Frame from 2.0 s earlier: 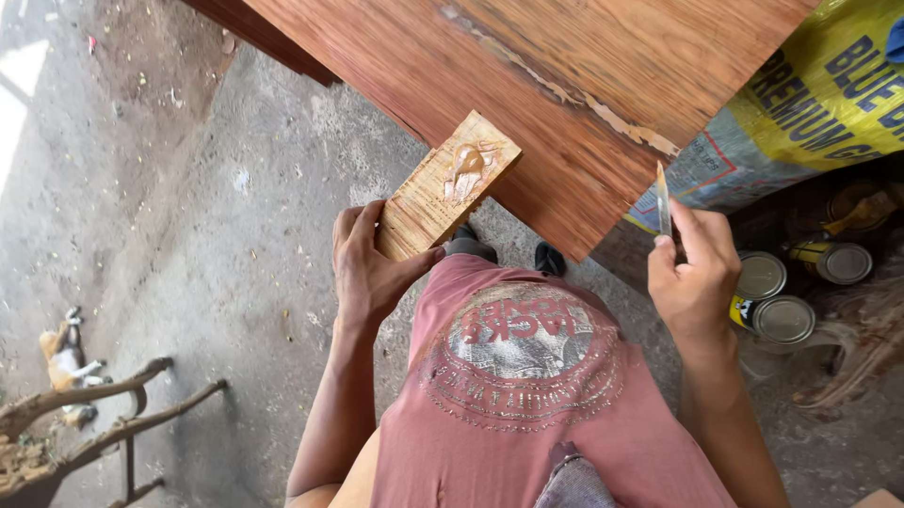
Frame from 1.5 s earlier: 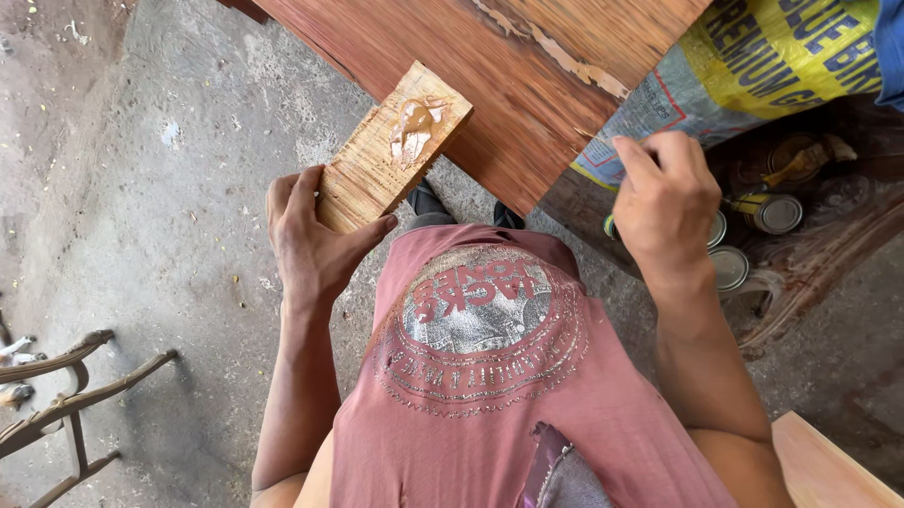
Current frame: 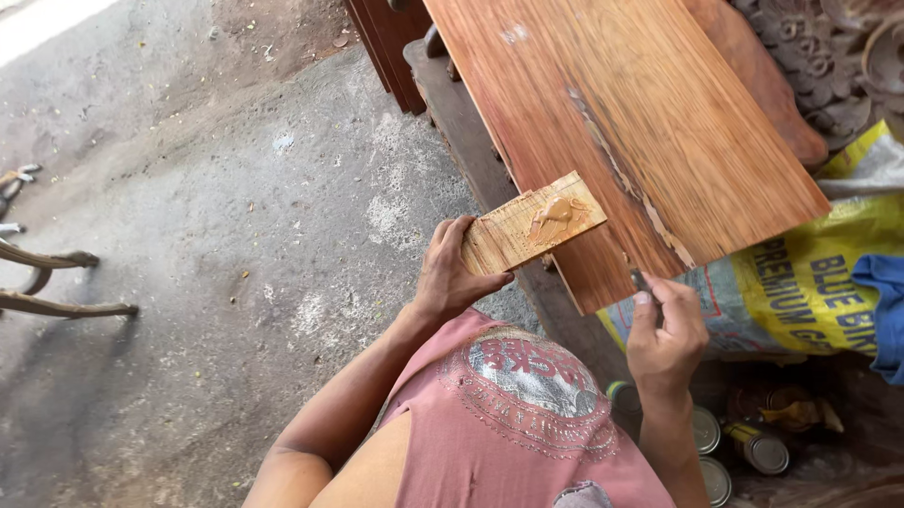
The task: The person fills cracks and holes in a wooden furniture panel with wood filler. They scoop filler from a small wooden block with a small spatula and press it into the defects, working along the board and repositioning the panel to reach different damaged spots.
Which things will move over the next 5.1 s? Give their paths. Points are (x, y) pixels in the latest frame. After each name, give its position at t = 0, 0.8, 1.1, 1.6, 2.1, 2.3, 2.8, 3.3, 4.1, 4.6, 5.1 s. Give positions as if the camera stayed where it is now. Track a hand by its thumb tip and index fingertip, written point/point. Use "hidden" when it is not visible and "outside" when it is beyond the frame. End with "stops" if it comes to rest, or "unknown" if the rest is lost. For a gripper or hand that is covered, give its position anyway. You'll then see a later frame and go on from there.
small wooden block with filler: (533, 226) (428, 226) (414, 220) (425, 184) (486, 161) (510, 151) (500, 125) (465, 68) (498, 72) (509, 37) (508, 54)
small metal spatula with dark handle: (640, 284) (592, 301) (556, 306) (573, 237) (599, 246) (603, 247) (658, 262) (654, 356) (592, 242) (563, 207) (546, 265)
left hand: (505, 277)/(472, 217) (411, 279)/(379, 220) (394, 270)/(366, 212) (411, 235)/(373, 177) (463, 210)/(433, 146) (482, 200)/(457, 133) (463, 167)/(449, 102) (427, 100)/(426, 34) (456, 99)/(462, 35) (468, 63)/outside (466, 78)/(479, 8)
right hand: (645, 295)/(648, 277) (598, 320)/(600, 300) (561, 322)/(563, 296) (576, 253)/(580, 230) (602, 260)/(608, 245) (606, 262)/(613, 248) (649, 279)/(662, 269) (632, 368)/(656, 360) (566, 265)/(589, 258) (539, 227)/(559, 220) (528, 273)/(552, 268)

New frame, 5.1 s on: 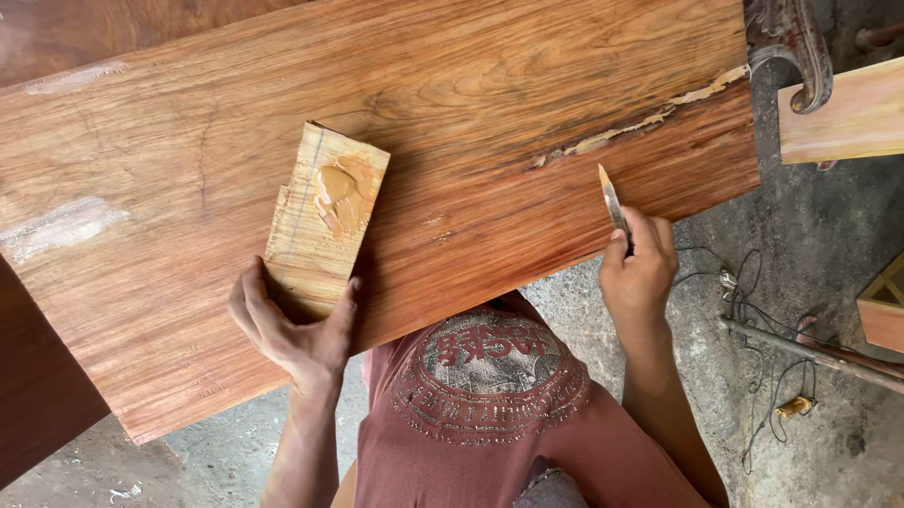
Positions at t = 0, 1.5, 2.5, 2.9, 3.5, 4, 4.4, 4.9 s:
small wooden block with filler: (325, 219) (337, 254) (192, 282) (103, 346) (59, 302) (96, 279) (111, 282) (149, 292)
small metal spatula with dark handle: (614, 209) (499, 177) (326, 126) (228, 45) (232, 47) (242, 78) (270, 49) (222, 60)
left hand: (352, 279)/(254, 259) (359, 319)/(269, 283) (249, 336)/(120, 348) (186, 383)/(48, 430) (122, 362)/outside (138, 346)/(27, 331) (152, 351)/(61, 332) (183, 363)/(98, 337)
right hand: (620, 229)/(625, 204) (521, 197)/(508, 180) (362, 138)/(345, 128) (269, 53)/(250, 43) (266, 67)/(250, 53) (277, 94)/(263, 74) (288, 81)/(274, 58) (258, 88)/(249, 69)

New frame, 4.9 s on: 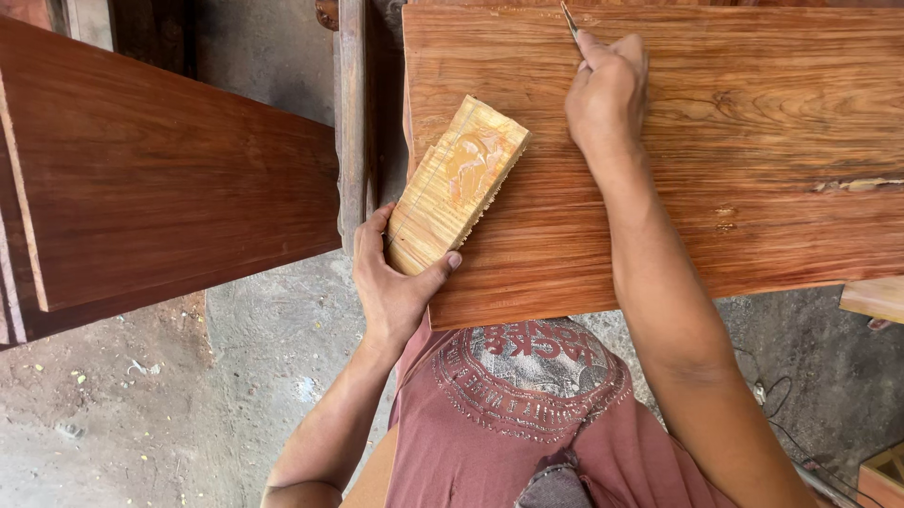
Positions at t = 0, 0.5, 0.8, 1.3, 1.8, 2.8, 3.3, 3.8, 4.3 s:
small wooden block with filler: (456, 186) (456, 185) (456, 180) (451, 171) (446, 165) (371, 151) (328, 166) (324, 183) (392, 203)
small metal spatula with dark handle: (572, 27) (579, 33) (579, 31) (575, 30) (570, 29) (543, 41) (461, 67) (444, 161) (611, 218)
left hand: (455, 257)/(390, 208) (455, 256)/(392, 206) (458, 247)/(392, 197) (456, 239)/(390, 192) (449, 234)/(386, 192) (392, 219)/(335, 190) (359, 234)/(299, 211) (356, 239)/(291, 213) (402, 266)/(330, 223)
right hand: (586, 60)/(586, 42) (583, 60)/(583, 56) (584, 61)/(576, 37) (572, 54)/(568, 40) (581, 46)/(579, 29) (564, 54)/(552, 32) (484, 79)/(461, 65) (493, 161)/(467, 153) (629, 236)/(619, 214)

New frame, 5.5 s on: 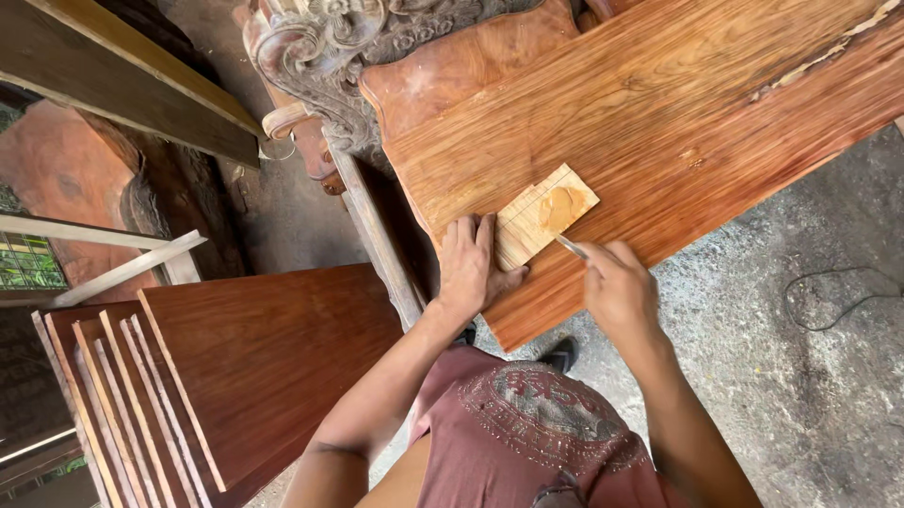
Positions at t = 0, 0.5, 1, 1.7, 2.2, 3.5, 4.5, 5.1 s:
small wooden block with filler: (542, 217) (543, 225) (539, 228) (532, 232) (531, 232) (520, 236) (523, 233) (504, 231)
small metal spatula with dark handle: (572, 247) (598, 333) (590, 323) (561, 328) (556, 331) (569, 293) (538, 316) (632, 293)
left hand: (524, 275)/(489, 213) (523, 282)/(489, 220) (521, 282)/(488, 220) (521, 281)/(489, 219) (521, 281)/(489, 217) (501, 294)/(464, 231) (498, 293)/(465, 233) (480, 291)/(444, 230)
right hand: (594, 265)/(585, 247) (618, 355)/(608, 334) (604, 344)/(589, 325) (579, 354)/(569, 334) (575, 355)/(562, 334) (583, 320)/(573, 297) (572, 328)/(556, 309) (658, 312)/(651, 295)

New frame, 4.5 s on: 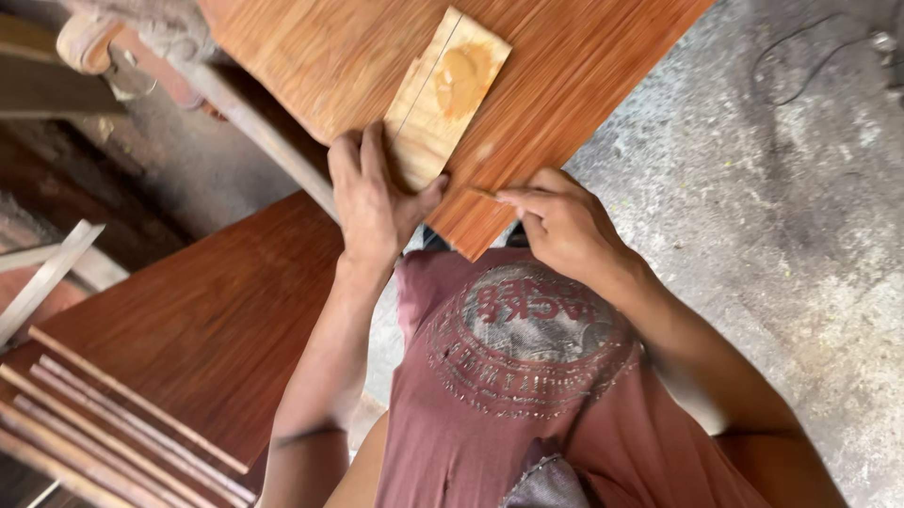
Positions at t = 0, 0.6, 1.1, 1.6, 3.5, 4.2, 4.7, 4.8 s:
small wooden block with filler: (444, 99) (438, 95) outside outside outside outside stops
small metal spatula with dark handle: (493, 196) (596, 132) (751, 51) outside outside outside outside outside
left hand: (440, 183)/(373, 121) (419, 187)/(345, 125) (583, 122)/(508, 81) (675, 17)/outside outside outside outside outside
right hand: (534, 197)/(511, 181) (628, 145)/(617, 128) (763, 67)/(758, 47) outside outside outside outside outside

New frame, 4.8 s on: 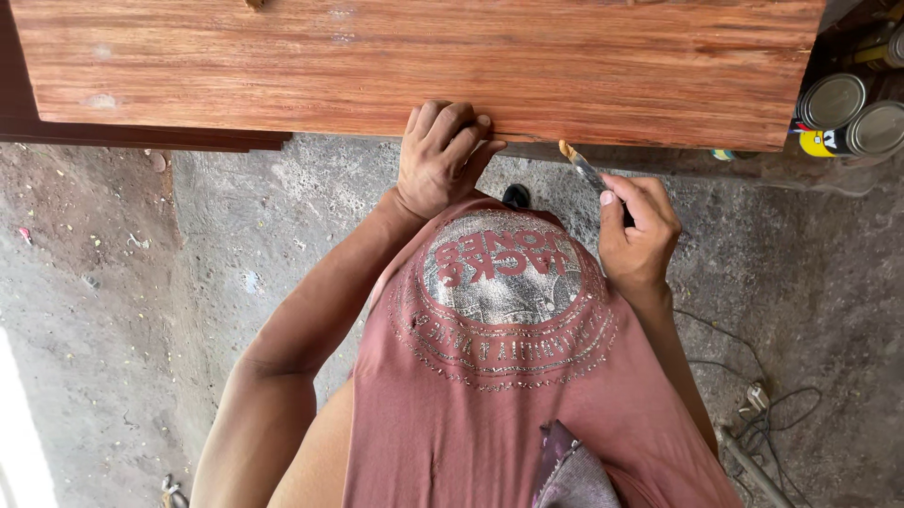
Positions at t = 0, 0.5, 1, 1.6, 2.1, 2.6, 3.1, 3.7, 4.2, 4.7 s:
small metal spatula with dark handle: (589, 174) (568, 142) (572, 134) (569, 139) (578, 139) (574, 134) (586, 130) (589, 157) (599, 162) (608, 174)
left hand: (501, 145)/(488, 124) (413, 123)/(398, 119) (393, 44)/(330, 25) (403, 50)/(338, 27) (407, 52)/(341, 26) (413, 47)/(351, 29) (416, 47)/(354, 24) (419, 50)/(357, 12) (420, 63)/(367, 20) (424, 70)/(375, 23)
right hand: (610, 193)/(606, 174) (606, 156)/(584, 141) (616, 144)/(582, 133) (612, 144)/(577, 131) (620, 148)/(582, 135) (622, 145)/(582, 131) (621, 139)/(590, 132) (607, 191)/(593, 159) (605, 192)/(609, 155) (623, 205)/(620, 175)

